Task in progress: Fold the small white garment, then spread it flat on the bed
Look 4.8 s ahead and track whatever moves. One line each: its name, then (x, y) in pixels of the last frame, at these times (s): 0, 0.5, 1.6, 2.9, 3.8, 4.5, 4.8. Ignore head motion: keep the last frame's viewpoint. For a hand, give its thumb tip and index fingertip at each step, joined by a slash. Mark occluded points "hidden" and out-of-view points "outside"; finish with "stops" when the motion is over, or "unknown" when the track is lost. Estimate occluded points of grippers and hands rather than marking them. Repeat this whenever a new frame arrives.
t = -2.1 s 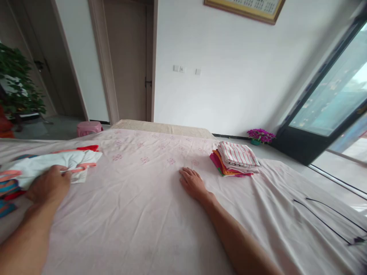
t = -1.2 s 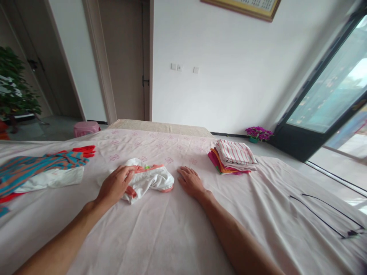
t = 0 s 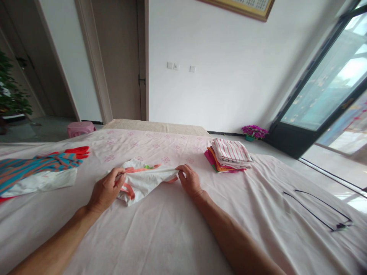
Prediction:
left hand: (124, 176)/(124, 173) (128, 178)/(129, 175) (128, 179)/(131, 177) stops
right hand: (180, 172)/(176, 171) (177, 176)/(171, 172) (176, 180)/(169, 176) stops

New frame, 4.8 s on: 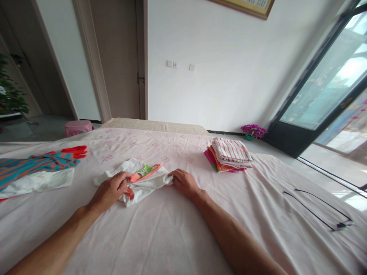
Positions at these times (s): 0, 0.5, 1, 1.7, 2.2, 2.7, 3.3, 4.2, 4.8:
small white tank top with orange trim: (142, 181) (141, 181) (142, 181) (144, 181) (144, 182) (143, 180) (141, 179) (152, 178) (151, 180)
left hand: (126, 180)/(131, 178) (126, 180)/(131, 179) (125, 180)/(131, 179) (120, 180)/(126, 178) (123, 182)/(129, 177) (127, 178)/(126, 177) (117, 173)/(117, 171) (129, 179)/(129, 176) (145, 189)/(149, 188)
right hand: (175, 179)/(168, 176) (175, 179)/(168, 176) (175, 180)/(168, 177) (181, 174)/(174, 171) (178, 173)/(173, 170) (177, 173)/(172, 170) (172, 183)/(167, 179) (194, 166)/(189, 161) (156, 202)/(151, 188)

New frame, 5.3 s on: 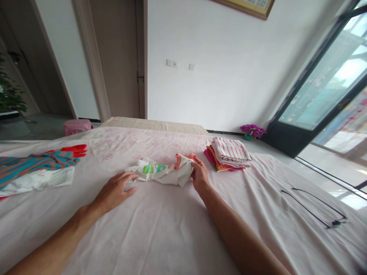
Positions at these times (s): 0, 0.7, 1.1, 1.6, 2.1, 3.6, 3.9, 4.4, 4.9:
left hand: (135, 187)/(138, 177) (134, 185)/(141, 168) (138, 190)/(148, 176) (141, 191)/(147, 180) (140, 190)/(146, 187) (138, 188)/(146, 185) (137, 187)/(145, 185) (135, 183)/(140, 177) (118, 167)/(116, 167)
right hand: (191, 163)/(193, 158) (183, 171)/(180, 168) (177, 180)/(173, 175) (173, 183)/(168, 177) (169, 185)/(164, 178) (176, 171)/(175, 166) (191, 166)/(189, 163) (183, 171)/(182, 159) (194, 158)/(194, 159)

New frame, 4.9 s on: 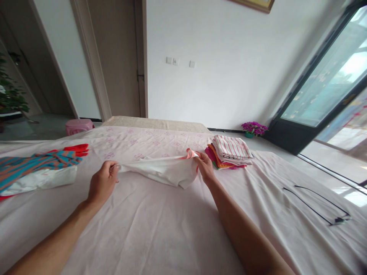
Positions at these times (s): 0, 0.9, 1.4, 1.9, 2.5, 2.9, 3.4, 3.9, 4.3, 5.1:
small white tank top with orange trim: (161, 169) (152, 195) (159, 180) (158, 183) (159, 185) (159, 183) (155, 183) (159, 179) stops
left hand: (119, 166)/(117, 166) (93, 128)/(93, 128) (128, 140)/(127, 138) (144, 173)/(140, 163) (139, 160)/(136, 155) (141, 163)/(135, 155) (141, 162)/(135, 155) (137, 163)/(132, 159) (161, 175)/(158, 165) (131, 184)/(128, 173)
right hand: (195, 156)/(194, 158) (221, 136)/(224, 134) (193, 140)/(194, 139) (178, 172)/(178, 162) (187, 150)/(191, 151) (189, 148)/(192, 149) (164, 163)/(169, 154) (188, 167)/(193, 160) (168, 178)/(171, 167) (196, 179)/(199, 169)

